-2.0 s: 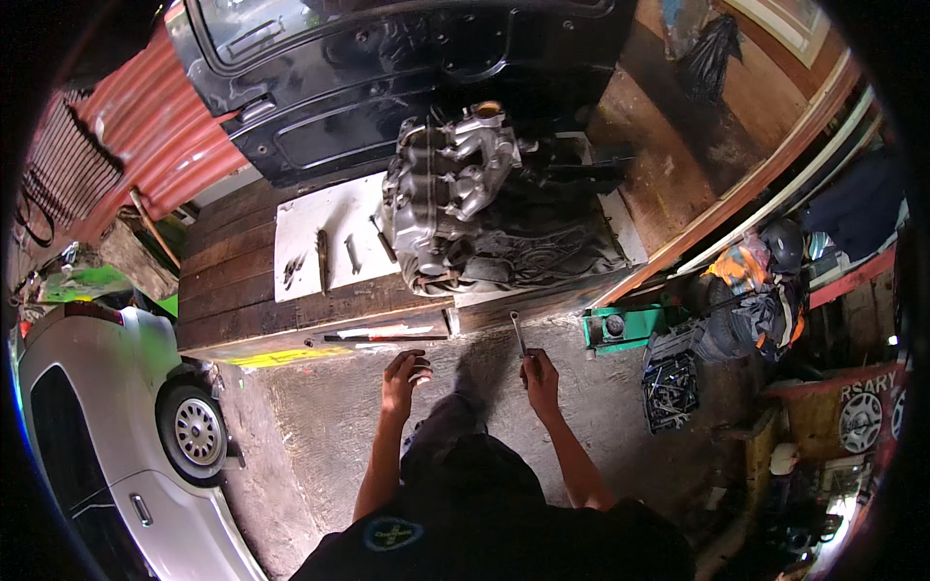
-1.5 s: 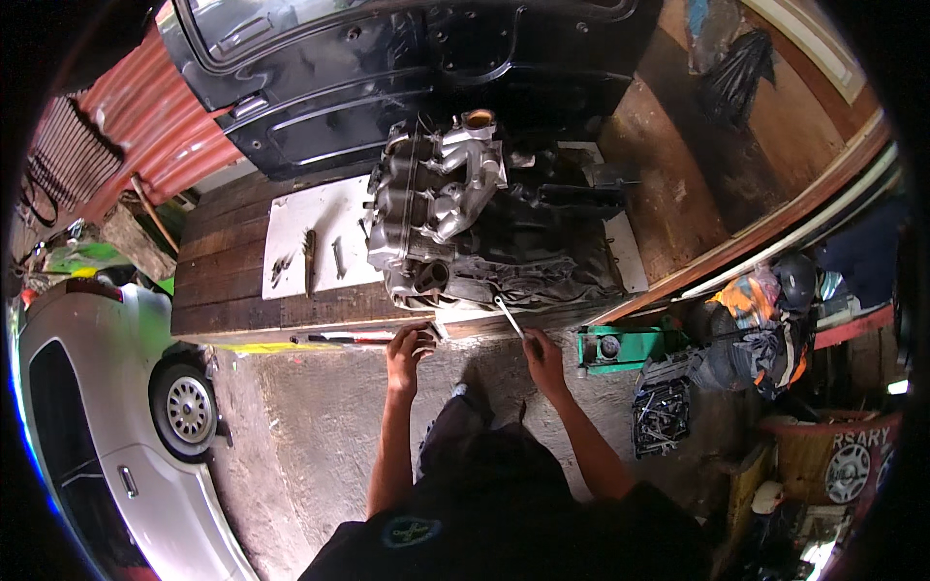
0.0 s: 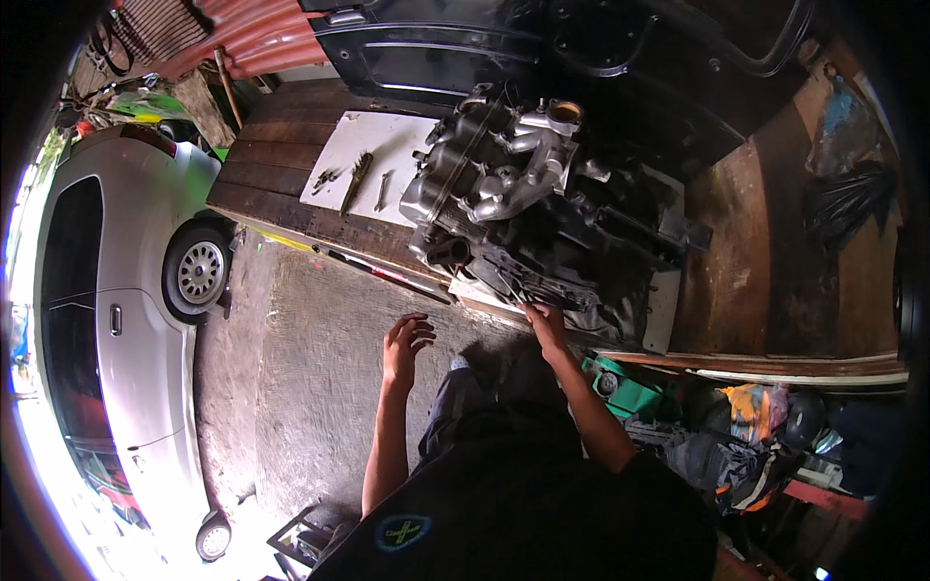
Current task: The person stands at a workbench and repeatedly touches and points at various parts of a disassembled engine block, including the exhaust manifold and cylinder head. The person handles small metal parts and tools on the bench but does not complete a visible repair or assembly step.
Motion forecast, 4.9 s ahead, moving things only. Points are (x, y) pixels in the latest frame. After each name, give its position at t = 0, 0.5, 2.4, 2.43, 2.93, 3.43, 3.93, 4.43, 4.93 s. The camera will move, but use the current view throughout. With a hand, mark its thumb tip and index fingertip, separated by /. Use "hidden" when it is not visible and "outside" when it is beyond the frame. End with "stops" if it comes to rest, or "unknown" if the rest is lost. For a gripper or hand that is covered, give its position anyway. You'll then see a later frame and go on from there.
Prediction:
left hand: (413, 322)/(424, 317) (424, 327)/(435, 321) (431, 325)/(442, 321) (431, 325)/(442, 321) (424, 324)/(435, 319) (423, 339)/(433, 334) (430, 322)/(441, 319) (417, 312)/(428, 310) (421, 312)/(432, 309)
right hand: (522, 306)/(520, 310) (523, 304)/(531, 320) (551, 314)/(538, 314) (551, 315)/(538, 314) (547, 305)/(537, 305) (542, 308)/(533, 306) (545, 310)/(531, 307) (548, 311)/(523, 306) (541, 310)/(522, 306)

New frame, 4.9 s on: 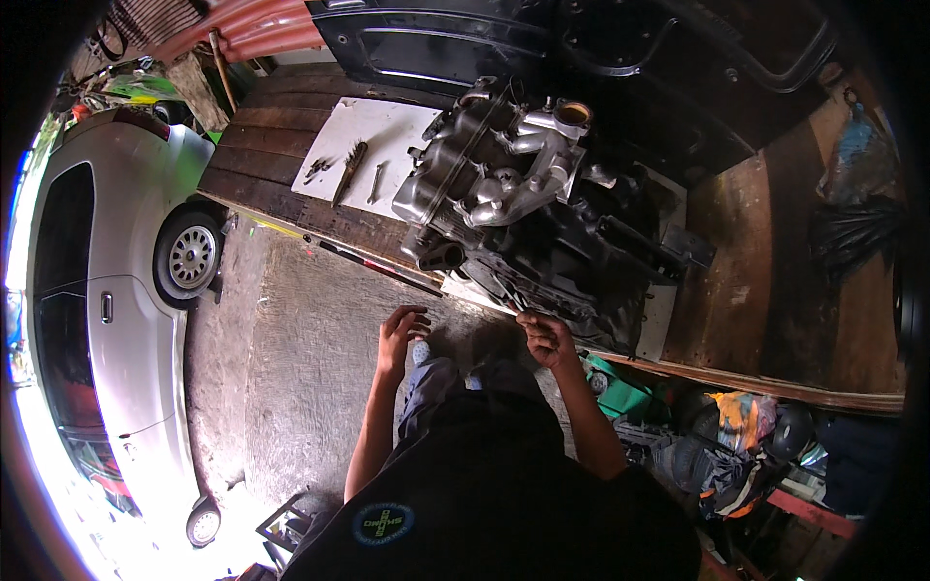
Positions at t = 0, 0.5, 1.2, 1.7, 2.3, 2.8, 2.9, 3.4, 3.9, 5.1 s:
left hand: (412, 314)/(423, 311) (404, 325)/(414, 322) (405, 328)/(415, 324) (399, 324)/(410, 321) (398, 316)/(408, 313) (399, 314)/(409, 311) (398, 313)/(409, 309) (388, 323)/(399, 320) (388, 325)/(399, 323) (394, 317)/(404, 314)
right hand: (534, 314)/(516, 310) (533, 313)/(515, 310) (532, 308)/(538, 320) (536, 307)/(517, 307) stops

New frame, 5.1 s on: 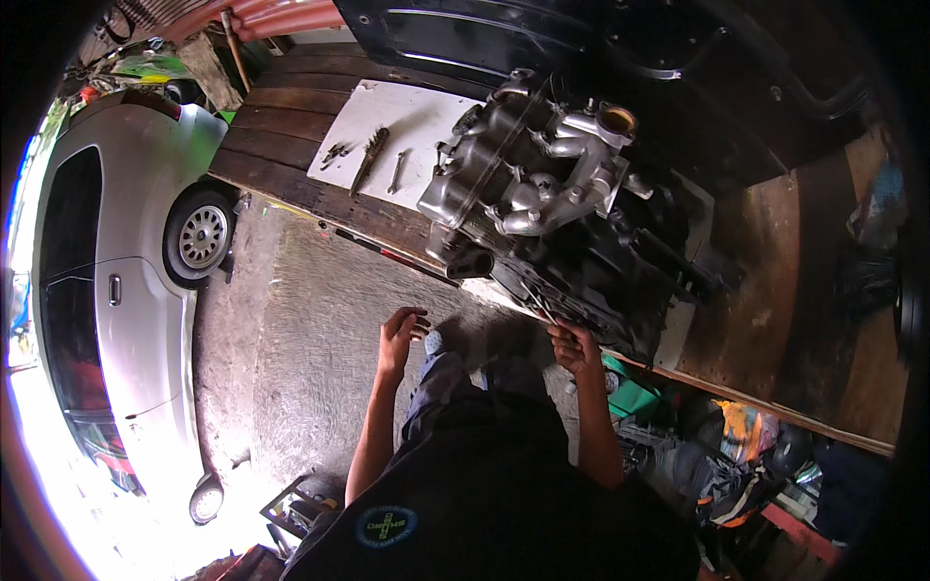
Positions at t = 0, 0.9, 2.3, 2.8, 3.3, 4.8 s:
long silver combination wrench: (539, 304) (527, 308) (477, 289) (489, 302) (517, 304) (538, 300)
left hand: (414, 315)/(424, 312) (415, 316)/(425, 313) (405, 320)/(416, 316) (393, 332)/(404, 328) (429, 313)/(440, 310) (414, 303)/(424, 301)
right hand: (562, 318)/(539, 314) (564, 316)/(555, 317) (488, 272)/(486, 275) (514, 302)/(503, 306) (532, 316)/(520, 317) (546, 313)/(551, 305)

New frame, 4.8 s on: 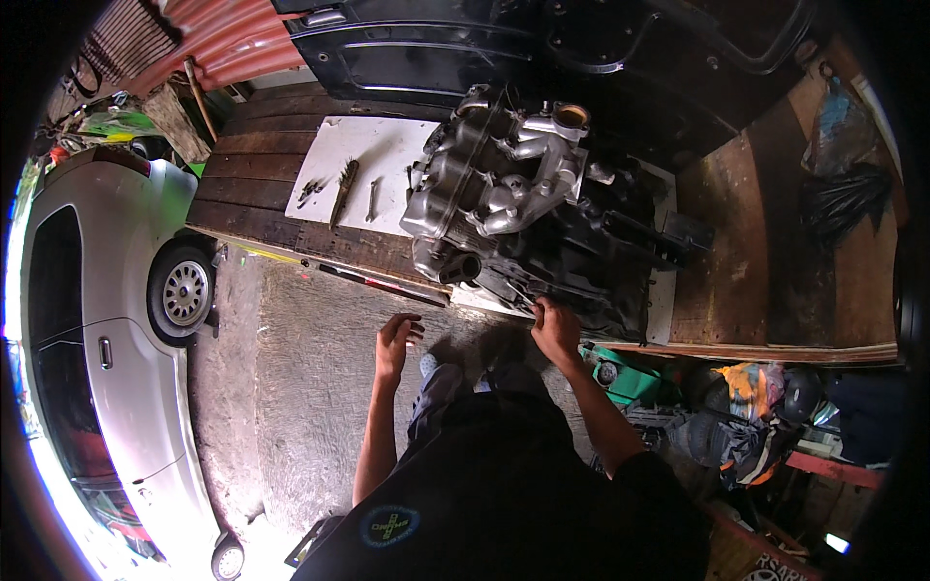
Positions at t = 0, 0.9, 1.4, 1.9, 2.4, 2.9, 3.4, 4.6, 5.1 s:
long silver combination wrench: (526, 299) (526, 301) (525, 303) (549, 331) (502, 305) (520, 302) stops
left hand: (408, 321)/(418, 318) (402, 333)/(410, 329) (411, 323)/(419, 320) (403, 330)/(412, 327) (403, 333)/(413, 330) (459, 310)/(466, 310) (445, 321)/(454, 320) (423, 318)/(432, 316) (425, 321)/(433, 320)
right hand: (536, 310)/(538, 302) (531, 308)/(532, 308) (530, 309)/(528, 312) (542, 315)/(526, 310) (509, 317)/(497, 318) (526, 309)/(521, 309) (517, 307)/(520, 305) (524, 317)/(527, 309) (515, 307)/(520, 302)

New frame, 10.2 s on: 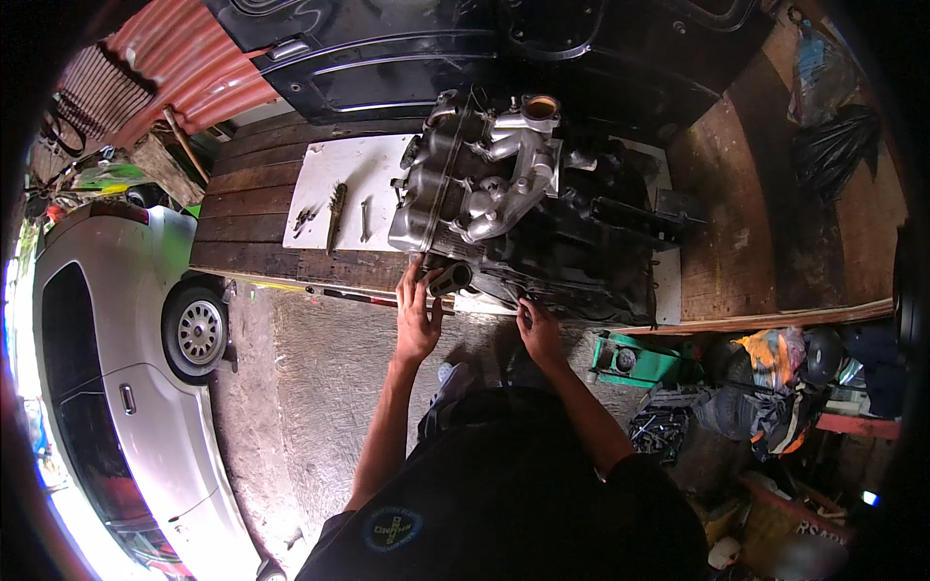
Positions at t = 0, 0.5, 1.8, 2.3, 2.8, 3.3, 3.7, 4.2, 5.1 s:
right hand: (519, 311)/(522, 301) (516, 308)/(519, 299) (510, 301)/(513, 291) (503, 299)/(505, 295) (515, 307)/(517, 295) (529, 305)/(525, 289) (526, 305)/(522, 294) (523, 308)/(522, 293) (510, 306)/(504, 298)

